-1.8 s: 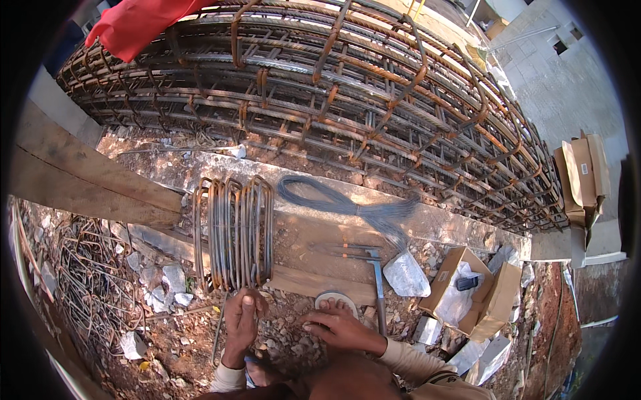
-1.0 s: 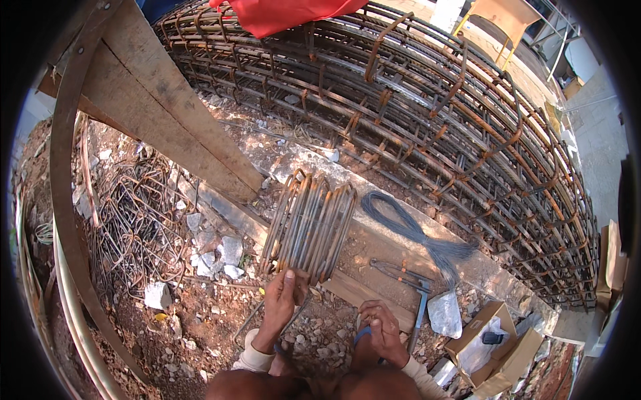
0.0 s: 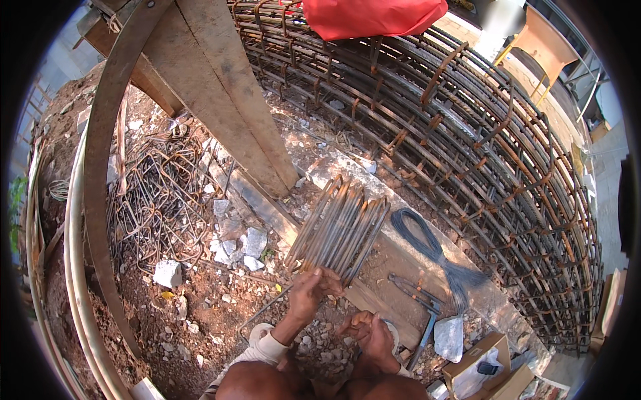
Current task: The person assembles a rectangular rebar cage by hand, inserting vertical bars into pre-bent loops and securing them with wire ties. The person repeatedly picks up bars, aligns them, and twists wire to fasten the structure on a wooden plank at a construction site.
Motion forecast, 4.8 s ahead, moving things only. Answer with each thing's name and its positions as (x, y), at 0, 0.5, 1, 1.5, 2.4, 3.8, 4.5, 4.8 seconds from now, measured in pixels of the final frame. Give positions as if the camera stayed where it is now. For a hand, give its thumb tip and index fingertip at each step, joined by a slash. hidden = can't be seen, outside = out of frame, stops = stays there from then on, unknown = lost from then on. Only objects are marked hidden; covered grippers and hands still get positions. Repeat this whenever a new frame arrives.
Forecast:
thin tie wire strand: (347, 298) (345, 296) (281, 249) (235, 239) (257, 290) (292, 301) (342, 292) (361, 305)
left hand: (314, 266)/(335, 274) (318, 270)/(338, 278) (264, 242)/(281, 250) (220, 233)/(230, 235) (188, 239)/(194, 237) (207, 247)/(210, 234) (293, 259)/(297, 256) (315, 266)/(320, 265)
right hand: (381, 313)/(353, 323) (371, 311)/(347, 320) (337, 280)/(330, 287) (326, 278)/(323, 284) (327, 353)/(314, 335) (375, 361)/(368, 361) (398, 335)/(390, 330) (416, 351)/(407, 351)

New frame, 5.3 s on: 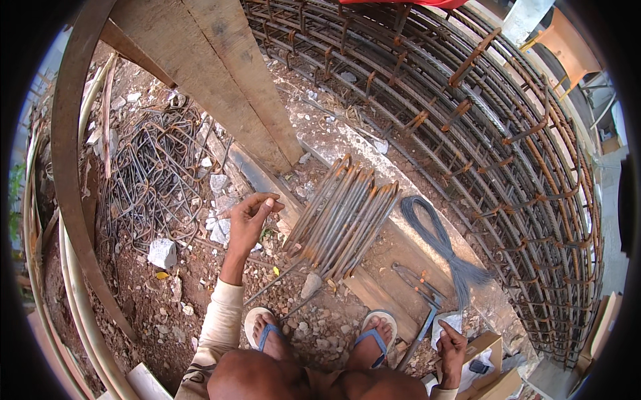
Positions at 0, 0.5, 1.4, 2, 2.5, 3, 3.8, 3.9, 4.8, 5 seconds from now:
thin tie wire strand: (359, 255) (364, 247) (343, 228) (330, 219) (338, 222) (338, 226) (339, 220) (343, 217) (354, 213) (363, 212)
left hand: (271, 199)/(277, 197) (299, 200)/(302, 194) (297, 207)/(305, 200) (277, 183)/(276, 182) (305, 199)/(306, 194) (309, 223)/(316, 214) (278, 182)/(279, 183) (283, 185)/(282, 186) (290, 195)/(290, 195) (291, 196)/(291, 195)
right hand: (442, 332)/(439, 324) (424, 309)/(422, 300) (380, 264)/(377, 259) (371, 266)/(368, 260) (368, 261)/(368, 257) (370, 255)/(371, 247) (384, 263)/(386, 256) (397, 252)/(400, 248) (422, 220)/(426, 221) (440, 207)/(441, 206)

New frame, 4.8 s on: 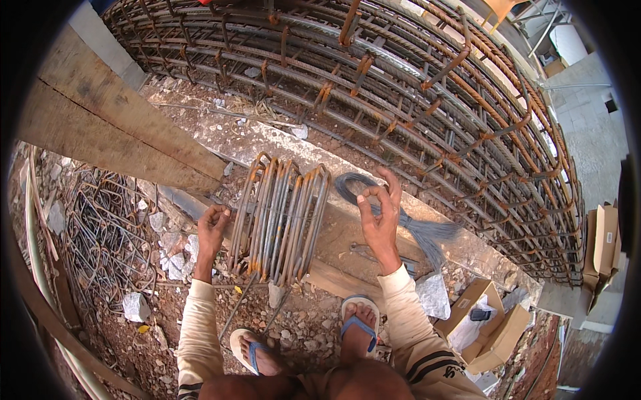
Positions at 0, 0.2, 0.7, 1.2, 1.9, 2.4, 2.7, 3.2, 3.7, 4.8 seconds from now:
thin tie wire strand: (290, 210) (298, 206) (233, 202) (201, 276) (195, 285) (197, 280) (186, 299) (185, 284) (210, 278) (201, 333)
left hand: (227, 211)/(227, 210) (228, 212)/(227, 211) (225, 211)/(226, 211) (138, 272)/(134, 267) (129, 348)/(126, 342) (157, 347)/(111, 334) (184, 319)/(173, 261) (174, 289)/(170, 259) (201, 293)/(206, 267) (191, 343)/(180, 324)
right hand: (362, 196)/(366, 196) (375, 178)/(377, 176) (248, 217)/(257, 206) (207, 265)/(192, 258) (228, 217)/(223, 195) (195, 267)/(197, 257) (183, 300)/(182, 286) (192, 306)/(206, 281) (213, 286)/(225, 276) (213, 343)/(201, 315)

